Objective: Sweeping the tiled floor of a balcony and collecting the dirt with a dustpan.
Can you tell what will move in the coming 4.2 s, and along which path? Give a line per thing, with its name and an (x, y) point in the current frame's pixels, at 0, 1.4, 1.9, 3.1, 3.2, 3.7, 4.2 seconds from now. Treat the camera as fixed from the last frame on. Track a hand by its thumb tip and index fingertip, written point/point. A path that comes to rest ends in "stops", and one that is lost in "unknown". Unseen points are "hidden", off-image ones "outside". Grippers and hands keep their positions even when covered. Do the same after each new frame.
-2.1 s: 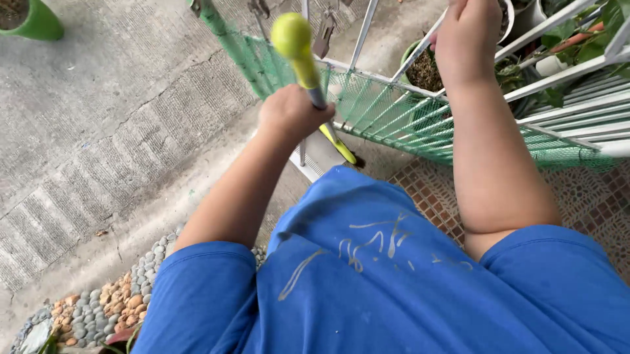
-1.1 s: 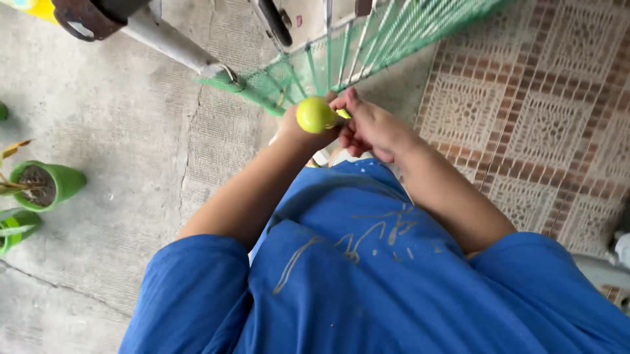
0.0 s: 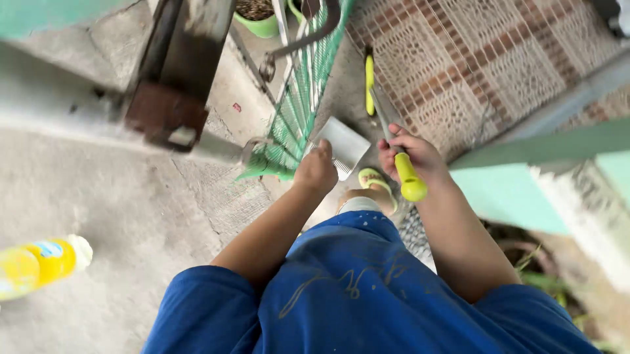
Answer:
broom with yellow-green head and grip: (387, 128) (343, 242) (402, 210) (394, 335) (404, 323) (299, 335) (282, 335)
white long-handled dustpan: (340, 148) (326, 207) (349, 245) (335, 279) (321, 290) (265, 291) (233, 289)
left hand: (326, 161)/(324, 146) (303, 224)/(301, 206) (317, 264)/(318, 252) (308, 278)/(304, 268) (297, 290)/(299, 275) (267, 301)/(274, 287) (236, 306)/(242, 292)
right hand: (394, 137)/(394, 130) (349, 283)/(352, 267) (394, 236)/(391, 233) outside/(405, 351) outside/(406, 343) outside outside/(288, 348)

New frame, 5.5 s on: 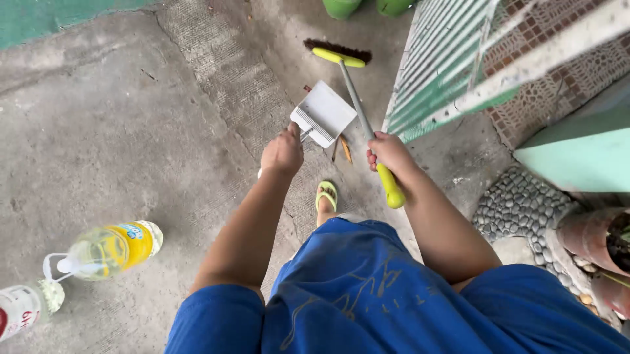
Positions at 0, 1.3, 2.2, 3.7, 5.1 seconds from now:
broom with yellow-green head and grip: (360, 113) outside outside outside (305, 35)
white long-handled dustpan: (323, 114) outside outside outside outside
left hand: (298, 142)/(293, 132) outside outside outside outside
right hand: (369, 144)/(370, 142) outside (281, 3)/(288, 2) outside (295, 51)/(299, 50)

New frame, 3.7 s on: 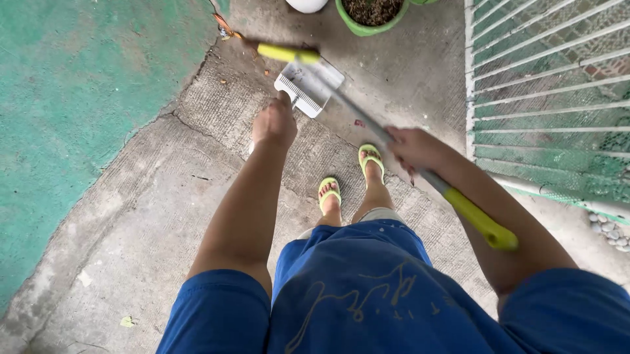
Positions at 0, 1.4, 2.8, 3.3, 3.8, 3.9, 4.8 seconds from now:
broom with yellow-green head and grip: (374, 128) (415, 158) (523, 20) (532, 25) (553, 23) (548, 22) (518, 9)
white long-handled dustpan: (309, 85) (353, 126) (354, 45) (338, 47) (335, 42) (334, 42) (396, 40)
left hand: (285, 108)/(282, 103) (319, 136)/(316, 114) (315, 41)/(311, 28) (304, 42)/(300, 28) (305, 39)/(302, 21) (307, 38)/(304, 20) (360, 62)/(352, 55)
right hand: (387, 142)/(381, 124) (412, 182)/(411, 174) outside outside outside outside unknown

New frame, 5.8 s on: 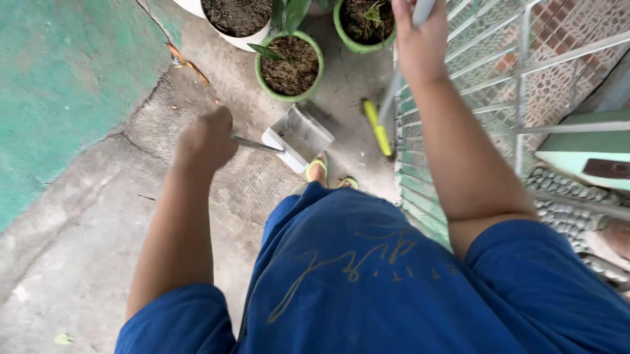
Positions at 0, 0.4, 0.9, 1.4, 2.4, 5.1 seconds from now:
broom with yellow-green head and grip: (397, 79) (419, 80) (407, 73) (435, 66) (449, 75) outside
white long-handled dustpan: (297, 138) (241, 150) (233, 122) (218, 136) (223, 110) (359, 56)
left hand: (232, 135)/(228, 126) (134, 103)/(137, 80) (138, 56)/(148, 40) (136, 75)/(141, 59) (160, 59)/(166, 38) (359, 83)/(358, 64)
right hand: (401, 2)/(406, 13) outside outside outside (462, 3)/(467, 13) outside

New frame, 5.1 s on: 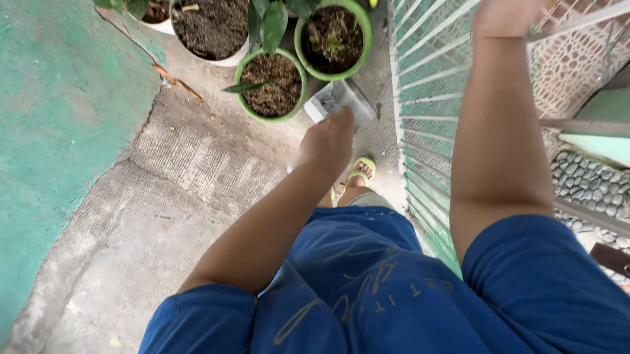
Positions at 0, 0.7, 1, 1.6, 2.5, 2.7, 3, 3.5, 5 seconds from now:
broom with yellow-green head and grip: (374, 4) (510, 44) (575, 64) (414, 185) (362, 183) (360, 175) (371, 179) (366, 204) outside
white long-handled dustpan: (340, 106) (342, 108) (341, 108) (345, 140) (249, 231) (229, 222) (222, 213) (229, 221) outside
white metal gate with green mesh: (472, 128) (472, 128) (472, 128) (472, 128) (472, 128) (472, 128) (472, 128) (472, 128) (456, 306)
left hand: (343, 134)/(340, 114) (347, 134)/(348, 123) (346, 133)/(346, 124) (332, 150)/(336, 133) (219, 251)/(215, 238) (201, 244)/(195, 223) (196, 231)/(195, 222) (206, 240)/(205, 226) outside

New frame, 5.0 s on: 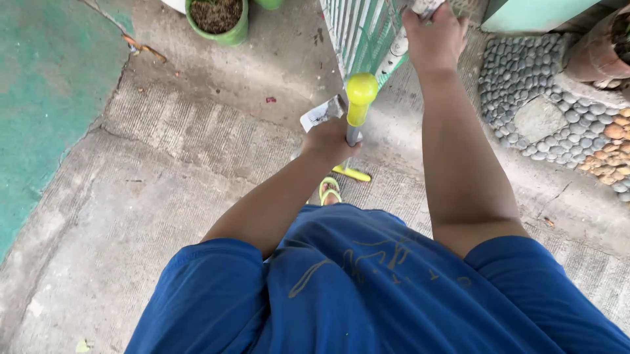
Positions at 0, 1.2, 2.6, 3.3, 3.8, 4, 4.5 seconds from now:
broom with yellow-green head and grip: (352, 136) (280, 143) (358, 155) (470, 45) outside outside outside
white long-handled dustpan: (323, 116) (252, 123) (329, 166) (403, 64) outside outside outside
white metal gate with green mesh: (369, 34) (259, 76) (247, 64) stops
left hand: (360, 147)/(350, 130) (284, 151)/(270, 137) (364, 165)/(343, 155) (373, 80)/(368, 65) outside outside outside
right hand: (405, 16)/(422, 13) (208, 39)/(227, 22) (354, 141)/(366, 171) (501, 4)/(494, 26) outside outside outside

